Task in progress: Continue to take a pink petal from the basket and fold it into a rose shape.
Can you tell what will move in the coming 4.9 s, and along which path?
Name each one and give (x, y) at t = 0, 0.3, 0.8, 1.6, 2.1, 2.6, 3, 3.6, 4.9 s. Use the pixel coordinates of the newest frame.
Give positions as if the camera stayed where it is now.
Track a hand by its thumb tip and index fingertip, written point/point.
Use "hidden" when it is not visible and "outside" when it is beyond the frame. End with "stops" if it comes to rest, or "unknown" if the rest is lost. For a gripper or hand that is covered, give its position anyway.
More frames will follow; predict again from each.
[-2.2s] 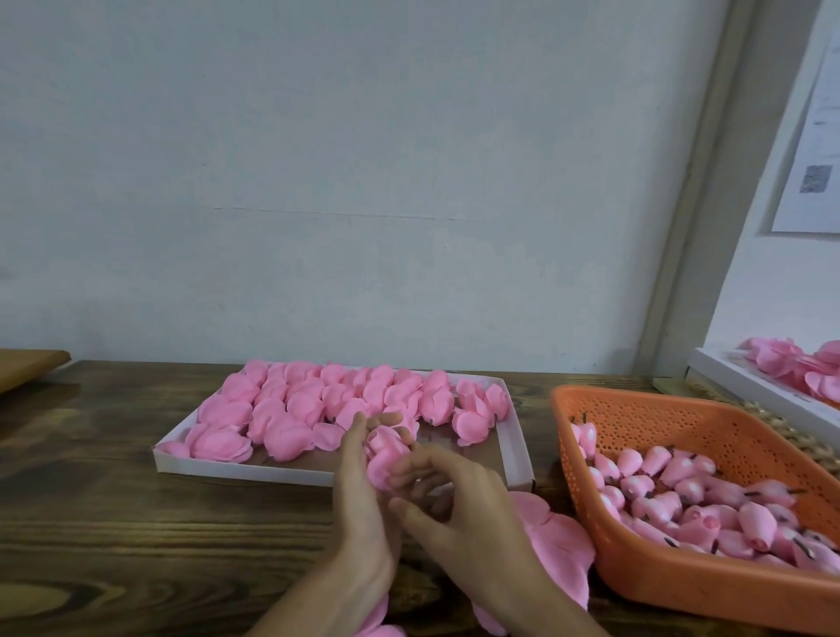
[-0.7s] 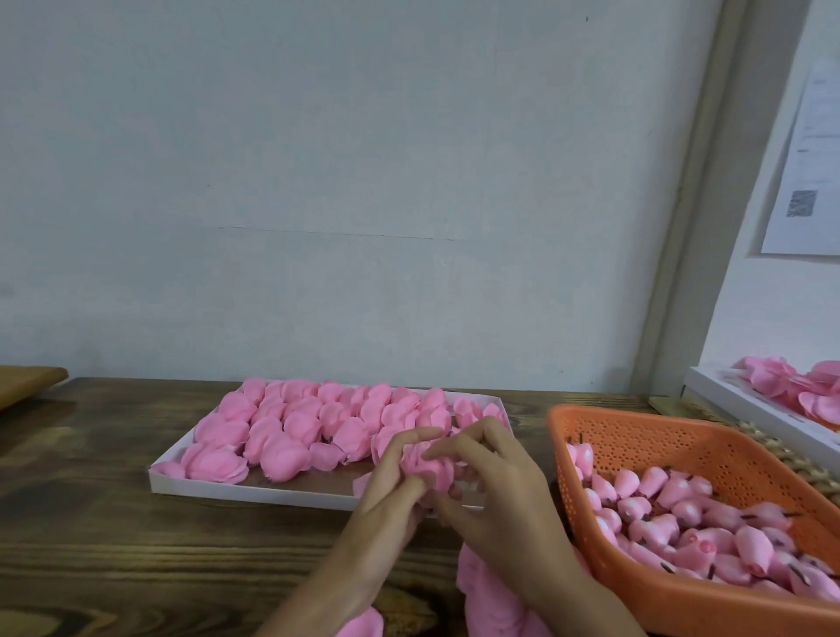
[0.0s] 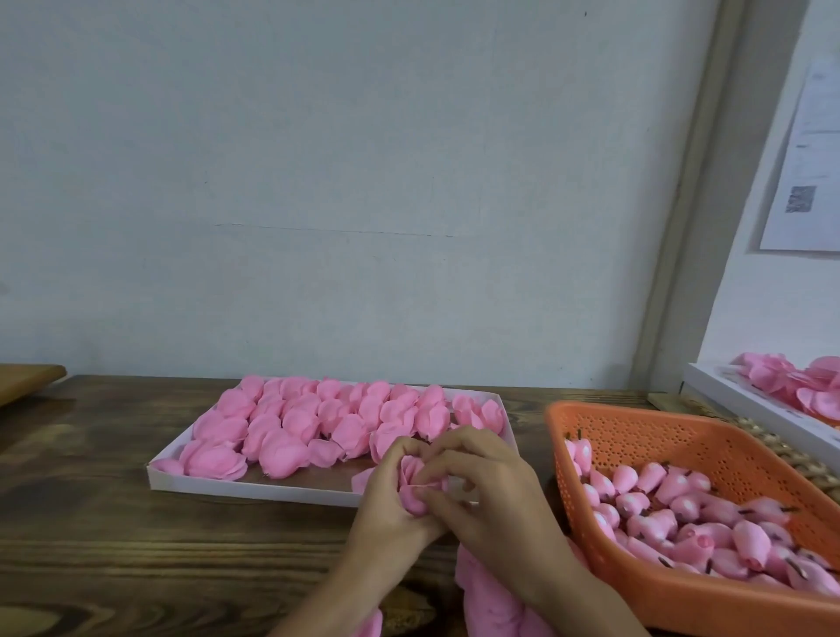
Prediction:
left hand: (473, 507)/(447, 464) (454, 508)/(440, 469) (461, 502)/(451, 446) (459, 470)/(445, 446) (462, 486)/(436, 448) (450, 484)/(438, 457) (466, 501)/(444, 445) (473, 529)/(449, 442) (473, 524)/(448, 438)
right hand: (422, 491)/(419, 485) (420, 493)/(415, 490) (421, 490)/(425, 476) (445, 445)/(435, 443) (410, 495)/(404, 465) (414, 494)/(403, 472) (417, 492)/(418, 477) (426, 499)/(422, 492) (438, 478)/(439, 456)

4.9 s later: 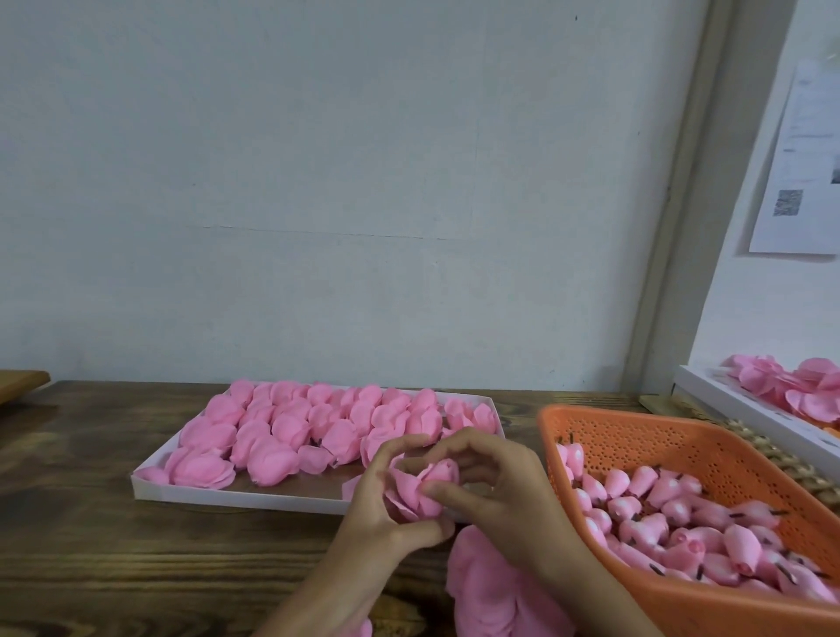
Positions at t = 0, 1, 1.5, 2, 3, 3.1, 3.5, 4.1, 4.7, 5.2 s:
pink foam rose: (423, 487) (426, 468) (425, 483) (430, 484) (423, 476) (424, 476) (427, 482) (431, 477) (431, 480) (436, 475)
left hand: (464, 533)/(439, 445) (431, 468)/(414, 442) (418, 464)/(413, 452) (442, 469)/(438, 447) (426, 466)/(420, 444) (427, 465)/(421, 443) (434, 475)/(412, 436) (405, 476)/(392, 454) (415, 468)/(416, 459) (416, 457)/(416, 445)
right hand: (428, 485)/(429, 463) (434, 481)/(436, 441) (433, 488)/(437, 450) (433, 488)/(438, 429) (449, 488)/(457, 446) (438, 490)/(453, 439) (425, 482)/(424, 457) (430, 478)/(433, 452) (423, 485)/(427, 466) (429, 475)/(432, 448)

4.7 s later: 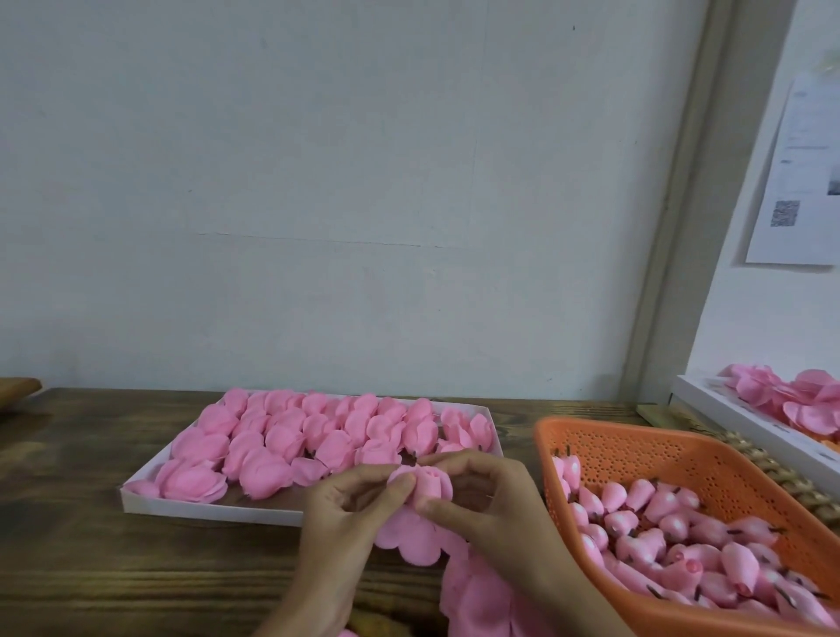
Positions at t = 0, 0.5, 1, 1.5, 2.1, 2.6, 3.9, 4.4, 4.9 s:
pink foam rose: (425, 498) (430, 492) (426, 495) (429, 497) (449, 480) (435, 487) (388, 533) (363, 527) (341, 522)
left hand: (409, 485)/(411, 475) (410, 475)/(410, 461) (398, 478)/(402, 469) (415, 486)/(421, 475) (422, 490)/(426, 463) (419, 486)/(412, 478) unknown
right hand: (417, 503)/(421, 483) (424, 493)/(426, 465) (419, 499)/(428, 477) (414, 504)/(429, 484) (436, 479)/(456, 466) (421, 492)/(444, 475) (376, 554)/(365, 506) (384, 520)/(411, 500) (362, 564)/(394, 541)

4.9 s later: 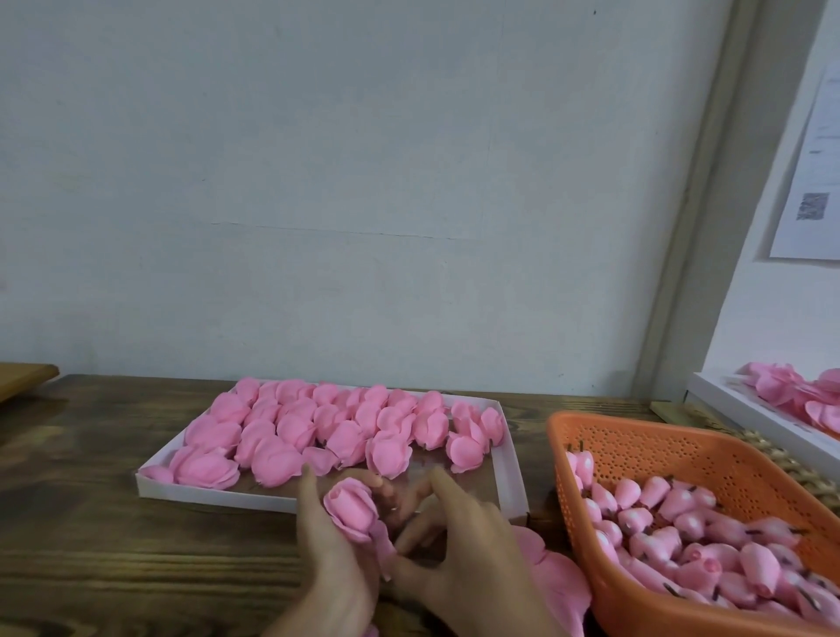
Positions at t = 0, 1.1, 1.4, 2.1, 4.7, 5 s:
pink foam rose: (353, 511) (367, 509) (372, 510) (373, 510) (374, 518) (390, 516)
left hand: (318, 458)/(378, 476) (339, 448)/(391, 497) stops
right hand: (375, 554)/(407, 532) (388, 559)/(395, 540) (390, 556)/(402, 550) (383, 565)/(391, 526) (384, 540)/(364, 485) (390, 544)/(374, 481)

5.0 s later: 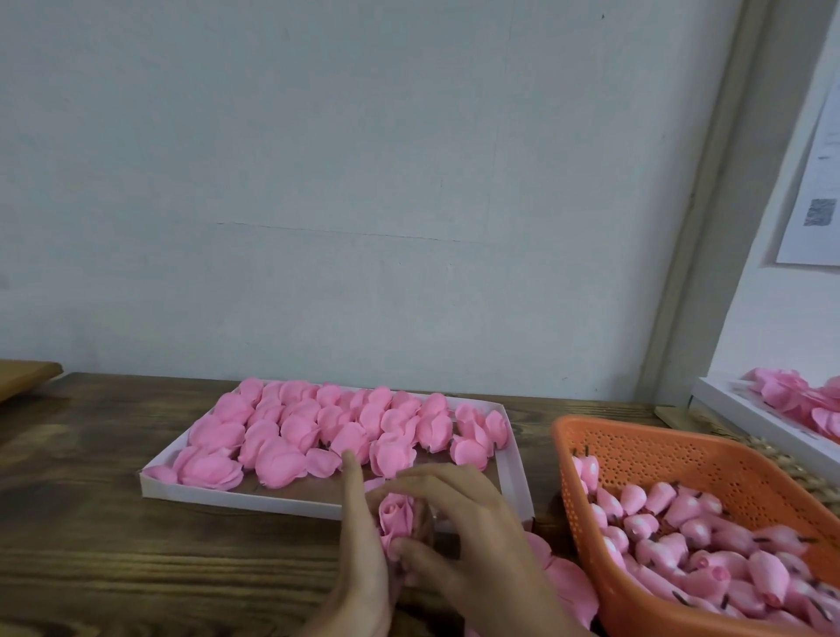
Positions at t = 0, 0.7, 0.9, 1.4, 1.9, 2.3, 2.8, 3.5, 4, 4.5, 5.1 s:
pink foam rose: (396, 520) (431, 510) (434, 508) (426, 513) (384, 487) (385, 485) (390, 500) (340, 474) (376, 494) (374, 490) (322, 432)
right hand: (397, 548)/(381, 485) (422, 529)/(416, 479) (435, 531)/(423, 478) (417, 526)/(427, 496) (455, 495)/(450, 472) (399, 527)/(401, 471) (397, 491)/(388, 517) (415, 506)/(423, 478) (393, 546)/(377, 498) (398, 523)/(386, 492) (354, 548)/(350, 518)

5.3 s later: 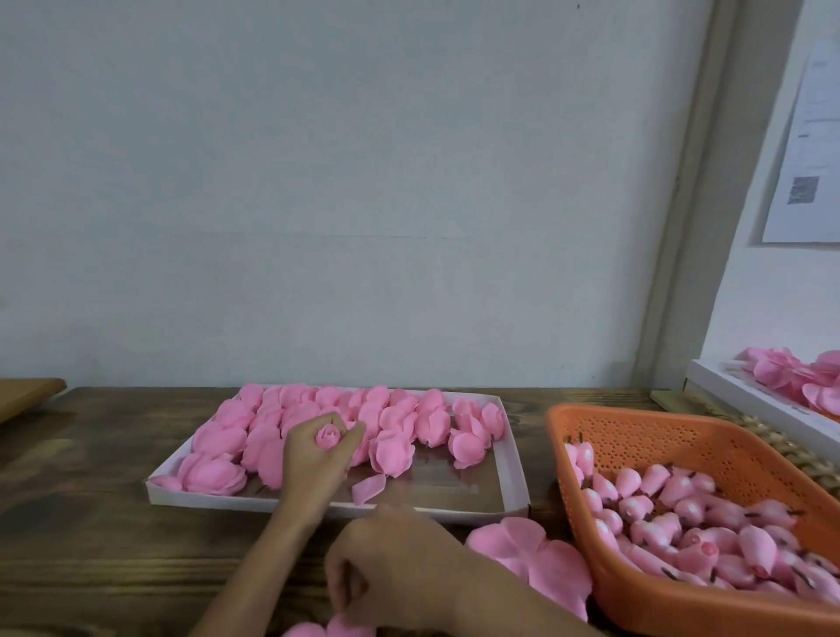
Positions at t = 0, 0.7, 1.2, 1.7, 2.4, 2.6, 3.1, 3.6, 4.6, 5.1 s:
pink foam rose: (328, 437) (324, 437) (322, 434) (333, 440) (323, 435) (328, 437) (330, 436) (304, 421) (351, 432) (367, 444)
pink lobed petal sheet: (346, 626) (355, 572) (404, 442) (408, 455) (392, 446) (394, 449) (397, 446) (406, 455) (396, 460) (398, 480)
left hand: (356, 425)/(347, 447) (357, 426)/(347, 450) (361, 408)/(367, 434) (384, 433)/(381, 432) (382, 439)/(368, 434) (385, 443)/(373, 439) (386, 442)/(372, 439) (351, 393)/(350, 413) (391, 406)/(399, 410) (407, 419)/(418, 414)
right hand: (346, 601)/(344, 598) (363, 532)/(368, 529) (426, 433)/(425, 426) (412, 450)/(414, 462) (394, 450)/(418, 433) (396, 451)/(420, 431) (398, 446)/(407, 439) (408, 444)/(415, 442) (389, 443)/(388, 448) (397, 429)/(387, 431)

